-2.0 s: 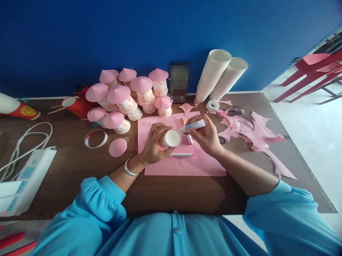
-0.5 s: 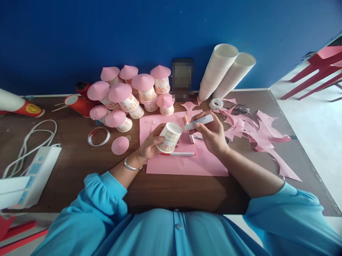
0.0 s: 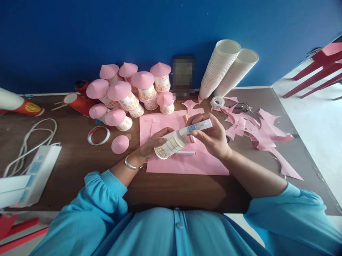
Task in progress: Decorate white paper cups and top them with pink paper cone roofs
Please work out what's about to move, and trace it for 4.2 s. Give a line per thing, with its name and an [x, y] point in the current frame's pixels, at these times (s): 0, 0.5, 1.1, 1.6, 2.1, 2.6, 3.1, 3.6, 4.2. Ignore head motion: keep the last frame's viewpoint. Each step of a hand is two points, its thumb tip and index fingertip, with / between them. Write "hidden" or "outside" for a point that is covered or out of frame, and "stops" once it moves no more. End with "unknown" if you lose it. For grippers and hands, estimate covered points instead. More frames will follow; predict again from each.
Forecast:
decorated white paper cup: [169, 145] [171, 148] [173, 144] [175, 147] [174, 142] [175, 142] [170, 134] [169, 130] [173, 135]
left hand: [166, 139]/[177, 136] [168, 144]/[177, 142] [171, 151]/[178, 136] [172, 156]/[178, 139] [174, 153]/[176, 135] [177, 154]/[178, 134] [175, 145]/[169, 126] [175, 139]/[166, 122] [180, 145]/[174, 128]
right hand: [191, 132]/[194, 126] [188, 134]/[192, 127] [190, 132]/[195, 126] [184, 129]/[192, 125] [185, 128]/[193, 123] [186, 131]/[194, 127] [190, 127]/[195, 123] [185, 132]/[193, 129] [186, 132]/[193, 127]

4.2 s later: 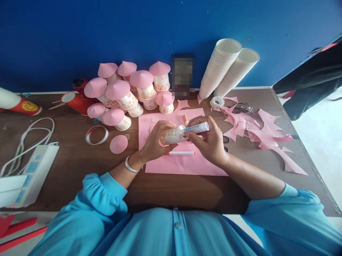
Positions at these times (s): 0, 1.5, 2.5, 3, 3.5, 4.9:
decorated white paper cup: [172, 135] [168, 130] [165, 126] stops
white and blue glue tube: [196, 129] [194, 131] [196, 122] [191, 124] [172, 145] [170, 149]
left hand: [179, 146]/[173, 128] [175, 139]/[164, 122] [169, 134]/[163, 120] [167, 134]/[162, 118] [174, 149]/[176, 141] [169, 150]/[170, 145]
right hand: [185, 132]/[192, 127] [183, 133]/[191, 131] [192, 121]/[197, 119] [195, 119]/[192, 125] [179, 143]/[174, 142] [180, 155]/[178, 149]

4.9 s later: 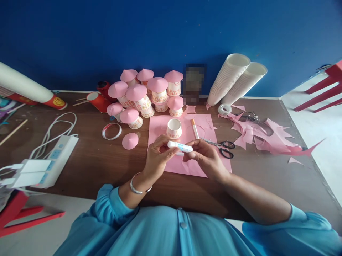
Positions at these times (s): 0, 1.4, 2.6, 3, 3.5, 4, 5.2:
white and blue glue tube: [180, 146] [183, 150] [215, 123] stops
left hand: [179, 148]/[179, 144] [181, 152]/[182, 144] [144, 143]/[141, 136] [134, 139]/[129, 130] [134, 137]/[127, 129] [131, 136]/[125, 129] [135, 137]/[126, 127]
right hand: [189, 153]/[186, 149] [192, 150]/[186, 151] [218, 124]/[217, 122] [217, 126]/[215, 120] [211, 119]/[210, 105] [199, 94]/[195, 80] [200, 99]/[195, 86]

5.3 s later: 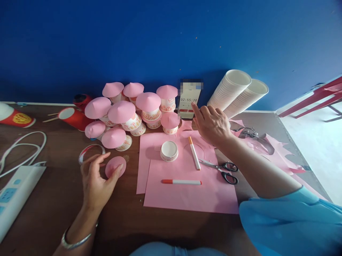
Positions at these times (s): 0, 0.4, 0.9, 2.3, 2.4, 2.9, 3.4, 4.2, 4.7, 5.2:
pink paper cone roof: [115, 167] [116, 168] [114, 169] [117, 181] [117, 183] [118, 192] [146, 205] [169, 156] [169, 153] [170, 153]
left hand: [121, 163]/[110, 152] [120, 164]/[109, 153] [118, 170]/[101, 156] [123, 184]/[119, 169] [122, 185]/[119, 174] [126, 193]/[122, 175] [152, 204]/[147, 170] [165, 145]/[158, 149] stops
right hand: [197, 117]/[193, 103] [201, 127]/[197, 114] [217, 161]/[217, 149] [190, 210]/[185, 201] [188, 210]/[183, 202] [176, 208]/[167, 199] [152, 200]/[161, 201] [180, 151]/[181, 157] stops

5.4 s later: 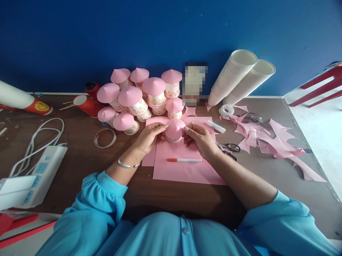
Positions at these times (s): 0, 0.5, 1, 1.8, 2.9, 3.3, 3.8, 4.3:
pink paper cone roof: [175, 129] [174, 128] [174, 129] [179, 138] [178, 136] [178, 136] [179, 139] [179, 138]
left hand: [171, 125]/[165, 131] [167, 125]/[164, 126] [170, 138]/[170, 122] [184, 147]/[181, 136] [171, 145]/[176, 131] [169, 129]/[171, 131] [178, 131]/[171, 136] [177, 136]/[169, 139]
right hand: [183, 127]/[185, 134] [183, 126]/[185, 135] [186, 126]/[186, 123] [175, 143]/[170, 132] [175, 145]/[173, 126] [176, 144]/[175, 125] stops

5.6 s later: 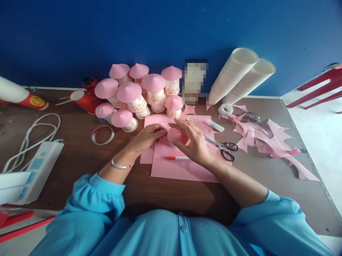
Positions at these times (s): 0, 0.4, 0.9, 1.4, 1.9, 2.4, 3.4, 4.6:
left hand: [170, 132]/[167, 135] [168, 134]/[166, 135] [171, 131]/[167, 131] [175, 132]/[169, 137] [175, 133]/[169, 137] [170, 133]/[164, 129] [192, 140]/[197, 123] [186, 146]/[187, 117]
right hand: [173, 139]/[171, 121] [170, 140]/[168, 121] [172, 139]/[172, 121] [172, 139]/[173, 122] [171, 140]/[172, 124] [199, 134]/[205, 112] [203, 163]/[197, 158] [184, 153]/[187, 133]

